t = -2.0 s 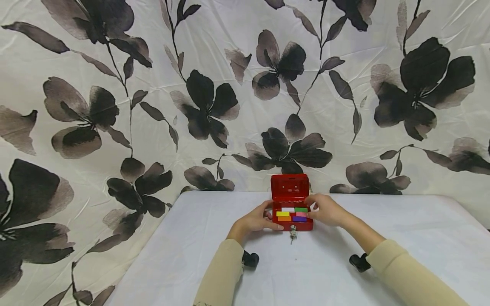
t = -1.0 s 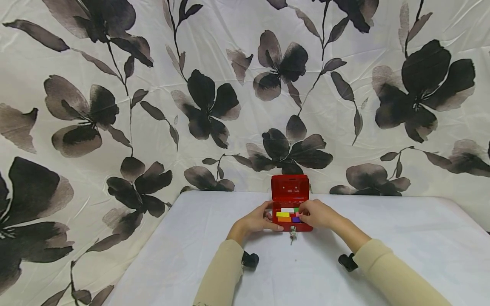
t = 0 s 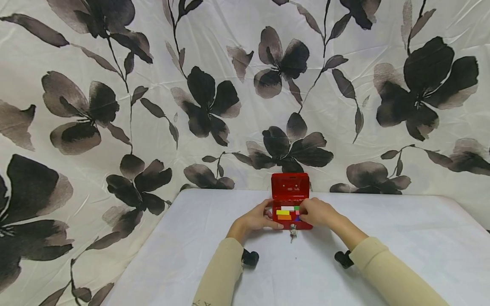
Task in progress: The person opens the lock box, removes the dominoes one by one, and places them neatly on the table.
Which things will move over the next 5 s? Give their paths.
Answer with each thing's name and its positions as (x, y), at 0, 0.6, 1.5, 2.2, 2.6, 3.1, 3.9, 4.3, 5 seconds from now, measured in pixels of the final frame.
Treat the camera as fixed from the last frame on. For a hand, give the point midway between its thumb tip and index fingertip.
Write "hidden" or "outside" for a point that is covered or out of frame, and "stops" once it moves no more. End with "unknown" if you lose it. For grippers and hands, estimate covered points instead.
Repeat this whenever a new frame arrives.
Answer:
right hand: (291, 217) (290, 217) (286, 216) (287, 217) (286, 217) (284, 216) stops

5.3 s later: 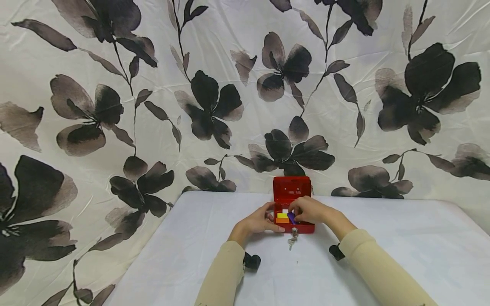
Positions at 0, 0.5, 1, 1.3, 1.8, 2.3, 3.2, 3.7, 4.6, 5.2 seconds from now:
purple domino: (292, 218) (292, 218) (293, 218) (293, 217) (299, 213) (310, 207) (321, 216) (320, 216) (319, 217) (320, 221)
right hand: (283, 215) (285, 216) (284, 217) (284, 216) (290, 213) (299, 208) (311, 217) (310, 217) (309, 216) (304, 208)

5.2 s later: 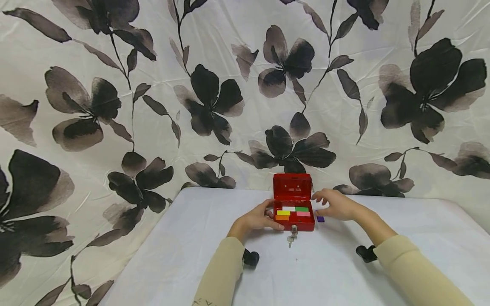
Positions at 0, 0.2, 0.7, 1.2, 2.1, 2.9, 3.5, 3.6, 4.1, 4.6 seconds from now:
right hand: (304, 206) (296, 207) (282, 211) (278, 214) (277, 218) (274, 217) (272, 217) (272, 217) (272, 216) (274, 212)

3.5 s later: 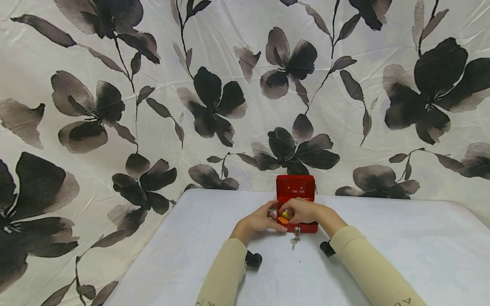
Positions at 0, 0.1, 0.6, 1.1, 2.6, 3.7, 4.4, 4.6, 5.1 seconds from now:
orange domino: (283, 220) (283, 220) (283, 218) (285, 214) (311, 209) (332, 216) stops
right hand: (275, 219) (275, 219) (275, 218) (277, 214) (300, 211) (320, 215) stops

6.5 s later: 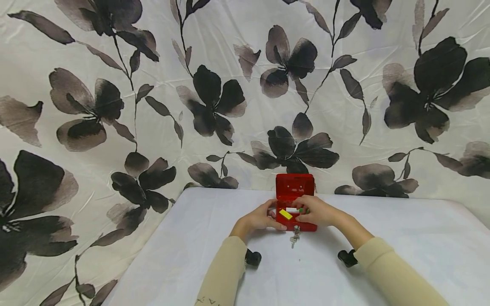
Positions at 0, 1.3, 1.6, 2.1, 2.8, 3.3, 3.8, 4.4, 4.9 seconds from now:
yellow domino: (286, 214) (283, 214) (283, 214) (282, 214) (281, 214) (283, 212) (289, 208) (300, 207) (311, 207)
right hand: (286, 212) (275, 213) (275, 213) (274, 214) (273, 215) (274, 214) (281, 209) (291, 209) (302, 208)

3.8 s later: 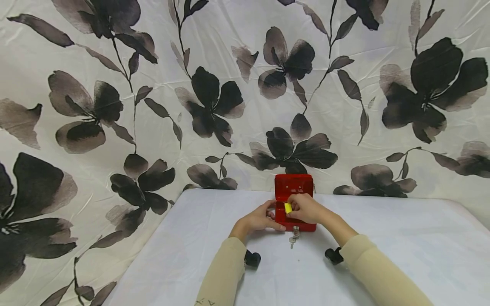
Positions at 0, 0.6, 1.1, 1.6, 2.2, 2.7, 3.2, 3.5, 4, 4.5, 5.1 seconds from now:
yellow domino: (288, 208) (299, 208) (310, 207) (328, 207) (340, 213) (341, 216) stops
right hand: (280, 210) (290, 210) (301, 209) (319, 209) (331, 214) (331, 216) (331, 216) (333, 215) (316, 207) (294, 208) (287, 210)

